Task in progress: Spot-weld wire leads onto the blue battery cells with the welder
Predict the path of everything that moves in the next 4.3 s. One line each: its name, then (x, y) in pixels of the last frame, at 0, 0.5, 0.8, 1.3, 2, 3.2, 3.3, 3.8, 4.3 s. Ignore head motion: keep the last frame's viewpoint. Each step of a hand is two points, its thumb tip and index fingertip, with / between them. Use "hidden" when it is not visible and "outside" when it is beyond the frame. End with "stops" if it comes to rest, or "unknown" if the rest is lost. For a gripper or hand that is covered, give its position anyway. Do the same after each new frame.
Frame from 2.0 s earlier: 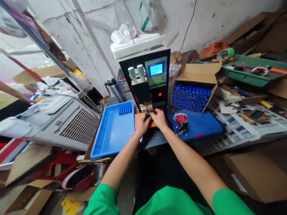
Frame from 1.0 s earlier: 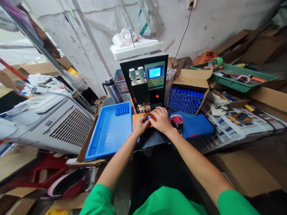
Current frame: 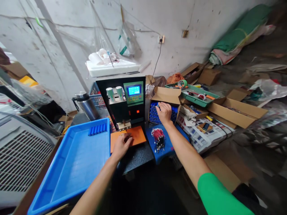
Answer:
red and black wire lead: hidden hidden hidden hidden hidden (136, 135) (136, 136) (130, 139) (135, 138)
left hand: (132, 137)/(131, 135) (132, 138)/(132, 136) (132, 137)/(133, 135) (133, 137)/(133, 135) (133, 137)/(133, 136) (134, 140)/(134, 140) (133, 139)/(133, 140) (132, 138)/(130, 141) (95, 134)/(94, 133)
right hand: (157, 106)/(157, 103) (155, 105)/(156, 104) (156, 105)/(157, 104) (163, 122)/(161, 124) (155, 135)/(155, 135) (136, 129)/(137, 134) (135, 129)/(137, 134) (130, 137)/(133, 139) (133, 135)/(135, 138)

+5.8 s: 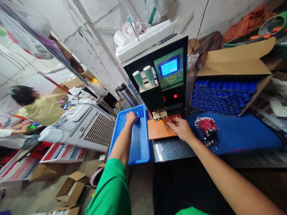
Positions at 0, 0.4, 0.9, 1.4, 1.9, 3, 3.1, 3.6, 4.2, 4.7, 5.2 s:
bunch of blue battery cells: (136, 116) (134, 116) (146, 118) (150, 118) stops
blue battery cell: hidden hidden hidden hidden hidden hidden hidden (147, 124) (161, 122) stops
red and black wire lead: (170, 122) (169, 123) (168, 122) (168, 121) (168, 121) (168, 121) (167, 121) (169, 122) (169, 120) (166, 118) (166, 118)
left hand: (138, 117)/(134, 115) (135, 117)/(133, 116) (153, 114)/(150, 112) (159, 115)/(153, 112) (159, 117)/(154, 113) (158, 117)/(152, 110) (158, 118)/(151, 110) (155, 124)/(151, 123) (166, 124)/(164, 120) stops
right hand: (167, 122)/(169, 125) (167, 122)/(169, 124) (168, 121)/(169, 123) (168, 121)/(168, 122) (168, 120)/(169, 122) (168, 120)/(169, 122) (168, 120)/(169, 122) (169, 120)/(170, 123) (170, 118)/(171, 119) (165, 117)/(165, 119) (165, 117)/(165, 119)

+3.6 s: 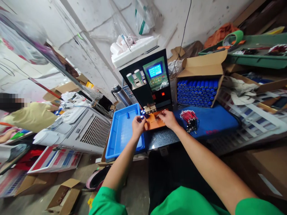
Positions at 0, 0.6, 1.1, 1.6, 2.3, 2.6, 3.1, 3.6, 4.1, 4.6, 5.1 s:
blue battery cell: (140, 119) (151, 116) (152, 115) (152, 115) (152, 116) (153, 115) (154, 117) stops
left hand: (146, 118)/(143, 118) (155, 117)/(154, 114) (155, 117)/(154, 113) (156, 117)/(155, 113) (156, 117)/(155, 114) (156, 117)/(155, 114) (153, 118)/(152, 114) (155, 124)/(155, 124) (156, 121)/(156, 124) (156, 119)/(155, 117) (156, 117)/(154, 117)
right hand: (158, 114)/(159, 117) (158, 111)/(159, 113) (154, 111)/(155, 114) (154, 112)/(155, 114) (154, 112)/(155, 114) (155, 115)/(157, 116) (155, 115)/(160, 118) (155, 114)/(160, 118) (155, 119)/(158, 120) (157, 114)/(160, 117) (159, 111)/(162, 114)

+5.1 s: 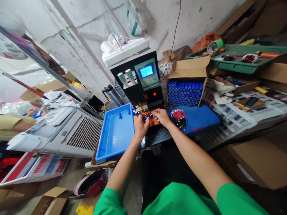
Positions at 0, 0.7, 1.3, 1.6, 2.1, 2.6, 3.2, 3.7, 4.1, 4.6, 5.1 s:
blue battery cell: (148, 117) (145, 116) (145, 115) (145, 116) (145, 115) (145, 116) (145, 115) (148, 116) (176, 86) (178, 84) hidden
red and black wire lead: (152, 116) (150, 115) (148, 114) (147, 114) (147, 113) (147, 114) (147, 114) hidden hidden hidden hidden
right hand: (151, 111)/(153, 114) (149, 111)/(151, 113) (147, 110)/(149, 112) (144, 110)/(148, 113) (145, 110)/(148, 114) unknown

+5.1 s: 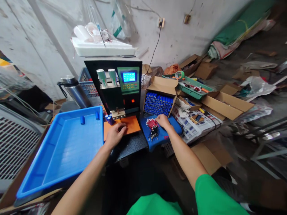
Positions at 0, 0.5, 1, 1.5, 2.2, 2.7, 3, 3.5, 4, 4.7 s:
red and black wire lead: hidden hidden (156, 122) (161, 115) (130, 126) (125, 128) (125, 129) (127, 128) (127, 128) (129, 126)
blue battery cell: hidden hidden hidden hidden hidden hidden hidden (110, 124) (110, 124) (121, 126)
left hand: (126, 126)/(126, 125) (126, 126)/(126, 126) (126, 126)/(127, 126) (127, 127)/(127, 126) (129, 131)/(129, 130) (126, 130)/(124, 132) (124, 129)/(121, 133) (113, 124)/(107, 125) (112, 124)/(108, 125) (126, 128)/(124, 125)
right hand: (157, 119)/(156, 121) (158, 122)/(160, 125) (156, 121)/(159, 125) (161, 109)/(161, 112) (131, 121)/(131, 124) (125, 127)/(126, 127) (126, 127)/(128, 129) (126, 127)/(128, 129) (127, 126)/(128, 128) (128, 123)/(129, 125)

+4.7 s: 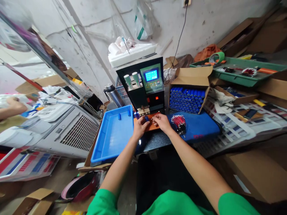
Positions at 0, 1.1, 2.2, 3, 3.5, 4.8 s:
left hand: (151, 121)/(149, 118) (150, 121)/(149, 116) (151, 121)/(150, 118) (148, 126)/(148, 127) (149, 125)/(148, 126) (150, 120)/(150, 119)

